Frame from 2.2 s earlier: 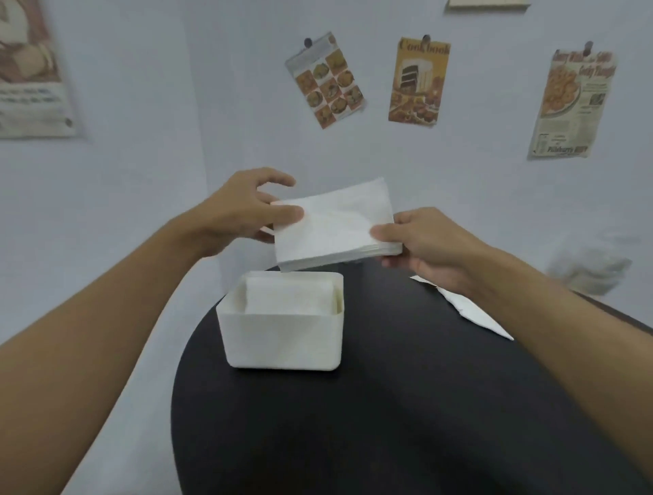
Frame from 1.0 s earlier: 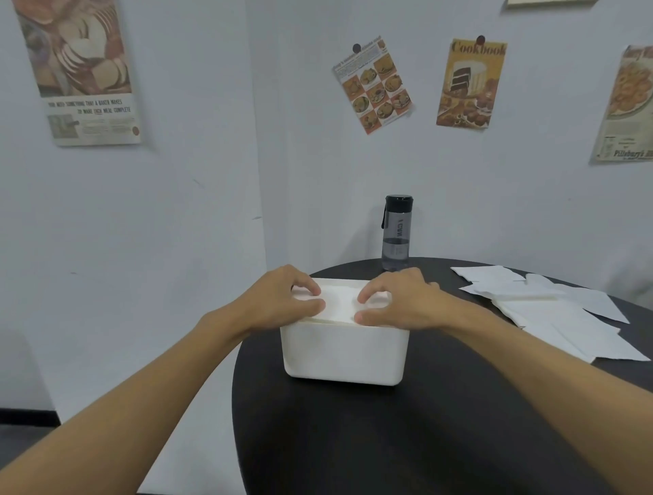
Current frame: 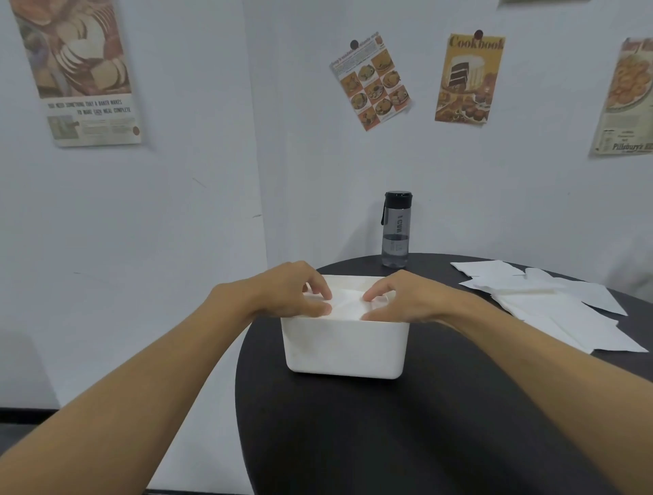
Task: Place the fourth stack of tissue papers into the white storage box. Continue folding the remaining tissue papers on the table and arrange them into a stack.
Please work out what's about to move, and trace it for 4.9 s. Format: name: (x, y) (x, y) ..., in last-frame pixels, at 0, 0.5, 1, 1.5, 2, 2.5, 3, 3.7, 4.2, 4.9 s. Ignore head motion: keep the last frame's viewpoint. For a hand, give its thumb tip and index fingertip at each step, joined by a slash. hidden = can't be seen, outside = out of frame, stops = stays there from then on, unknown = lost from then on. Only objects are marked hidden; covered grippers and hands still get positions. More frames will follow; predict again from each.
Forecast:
stack of white tissues: (347, 305) (378, 301) stops
white tissue sheet: (566, 320) (566, 320) (566, 320) (566, 320) (566, 320) (580, 295) (539, 336) (507, 368) (506, 382) (506, 382)
white tissue sheet: hidden hidden hidden hidden hidden hidden (555, 287) (505, 286) (512, 276) (572, 327)
left hand: (331, 306)/(332, 300) (415, 276)/(417, 278) (540, 354)/(538, 335) (544, 346)/(548, 324) (546, 348)/(549, 337) (551, 328)/(547, 294) (520, 316)/(516, 310) (468, 342)/(488, 339) (467, 337)/(485, 333) (521, 321)/(496, 271)
right hand: (359, 317)/(360, 299) (431, 293)/(426, 285) (558, 347)/(559, 336) (569, 346)/(578, 344) (577, 344)/(579, 350) (636, 310)/(630, 332) (596, 325)/(596, 324) (520, 298)/(508, 301) (540, 257)/(529, 267) (610, 280)/(590, 277)

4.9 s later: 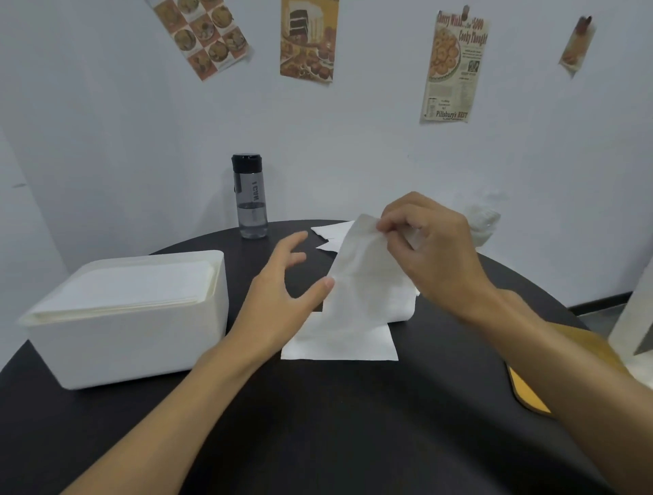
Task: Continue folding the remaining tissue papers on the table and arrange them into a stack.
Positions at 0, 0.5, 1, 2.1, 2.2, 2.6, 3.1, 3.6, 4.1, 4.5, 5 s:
white tissue sheet: (367, 278) (344, 299) (347, 324) (345, 335) (345, 335) (345, 335) (345, 335) (345, 335) (345, 335) hidden hidden
white tissue sheet: hidden (370, 251) (370, 251) (370, 251) (362, 249) (361, 249) (343, 230) (340, 283) (344, 305) (343, 334) (353, 334)
left hand: (332, 278)/(310, 231) (297, 264)/(317, 264) (310, 295)/(312, 273) (326, 328)/(330, 313) (325, 328)/(330, 313) (325, 328)/(330, 313) (321, 326)/(327, 307) (318, 268)/(299, 243) (315, 283)/(324, 268) (328, 321)/(333, 312) (337, 329)/(341, 319)
right hand: (398, 228)/(382, 228) (415, 249)/(394, 246) (380, 298)/(380, 284) (364, 264)/(375, 278) (367, 264)/(375, 276) (368, 263)/(373, 279) (373, 222)/(384, 242) (369, 248)/(373, 233) (360, 273)/(364, 241) (360, 323)/(362, 304) (382, 288)/(390, 269)

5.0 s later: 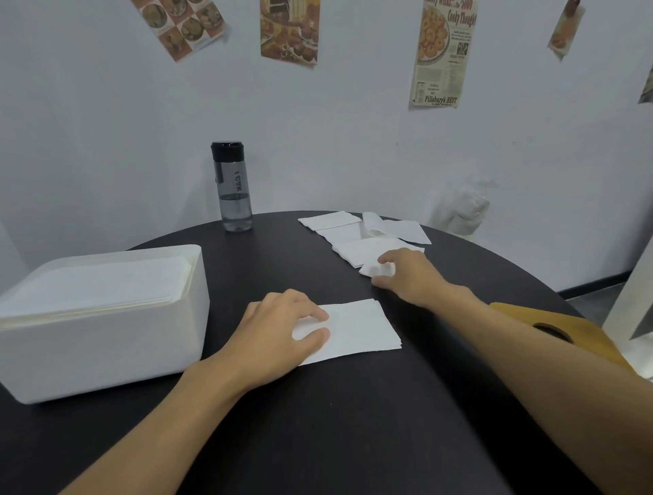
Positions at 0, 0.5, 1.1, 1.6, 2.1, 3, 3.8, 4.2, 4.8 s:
white tissue sheet: (386, 265) (385, 261) (383, 261) (375, 263) (373, 261) (371, 263) (370, 264) (379, 263) (379, 262)
right hand: (372, 280)/(380, 260) (382, 274)/(400, 283) (388, 279)/(398, 283) (360, 275)/(368, 264) (361, 269)/(357, 259) (368, 269)/(376, 276) (386, 269)/(389, 271) (377, 277)/(380, 279) (402, 272)/(407, 275)

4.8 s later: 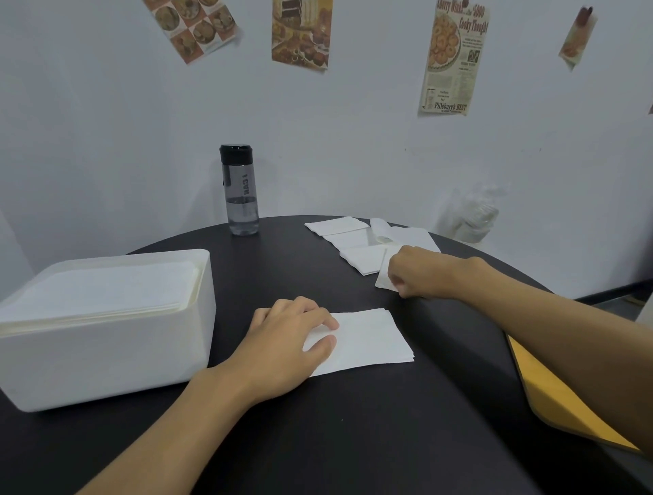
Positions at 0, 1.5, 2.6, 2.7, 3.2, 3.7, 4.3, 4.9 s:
white tissue sheet: (389, 270) (400, 271) (398, 270) (399, 265) (384, 223) (360, 249) (341, 279) (353, 344)
left hand: (331, 328)/(339, 323) (335, 330)/(348, 324) (336, 330)/(349, 322) (336, 330)/(349, 322) (331, 298)/(327, 264) (316, 253)/(271, 207) (294, 254)/(290, 242) (321, 319)/(321, 305)
right hand: (412, 281)/(417, 285) (394, 277)/(403, 242) (399, 270)/(403, 259) (404, 258)/(405, 260) (418, 194)/(415, 197) (389, 210)/(382, 204) (369, 255)/(366, 262) (369, 325)/(372, 310)

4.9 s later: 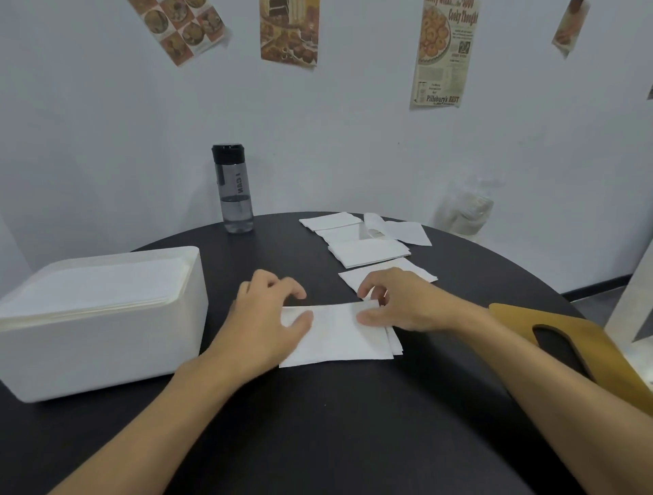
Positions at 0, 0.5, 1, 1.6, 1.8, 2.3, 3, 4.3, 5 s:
white tissue sheet: (383, 272) (380, 278) (376, 278) (352, 282) (350, 282) (356, 284) (360, 284) (314, 269) (321, 287)
left hand: (308, 310)/(309, 297) (332, 333)/(336, 313) (332, 331)/(336, 310) (332, 334)/(337, 315) (332, 334)/(337, 316) (332, 334)/(336, 316) (331, 334)/(336, 317) (295, 255)/(298, 243) (278, 245)/(280, 228)
right hand: (356, 315)/(359, 301) (393, 282)/(417, 259) (399, 280)/(401, 259) (361, 301)/(361, 292) (372, 296)/(370, 301) (396, 294)/(392, 299) (392, 278)/(398, 279) (366, 196)/(364, 200) (355, 269)/(348, 257)

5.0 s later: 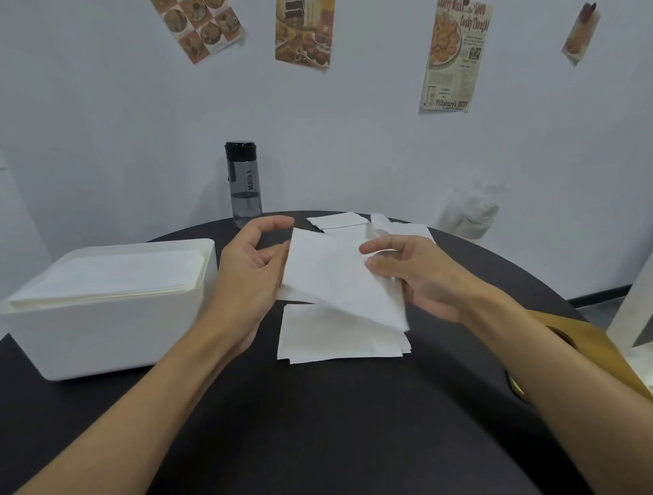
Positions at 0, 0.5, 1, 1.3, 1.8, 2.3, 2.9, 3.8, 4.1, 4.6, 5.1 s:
white tissue sheet: (343, 276) (345, 331) (340, 334) stops
white tissue sheet: (396, 275) (396, 275) (355, 278) (357, 276) (360, 280) (368, 275) (318, 275) (341, 260) (346, 268) (339, 318) (349, 331)
left hand: (293, 240)/(295, 223) (308, 305)/(306, 271) (340, 333)/(347, 321) (338, 331)/(347, 321) (336, 329)/(347, 321) (336, 328)/(347, 321) (346, 265)/(334, 266) (293, 257)/(300, 253) (270, 238)/(291, 251) (311, 306)/(323, 290) (315, 298)/(317, 290)
right hand: (365, 266)/(359, 254) (365, 310)/(364, 305) (355, 291)/(368, 286) (380, 286)/(386, 298) (375, 282)/(397, 296) (397, 277)/(398, 293) (348, 271)/(344, 273) (384, 252)/(376, 262) (398, 266)/(380, 267) (372, 306)/(370, 305) (377, 295)/(380, 304)

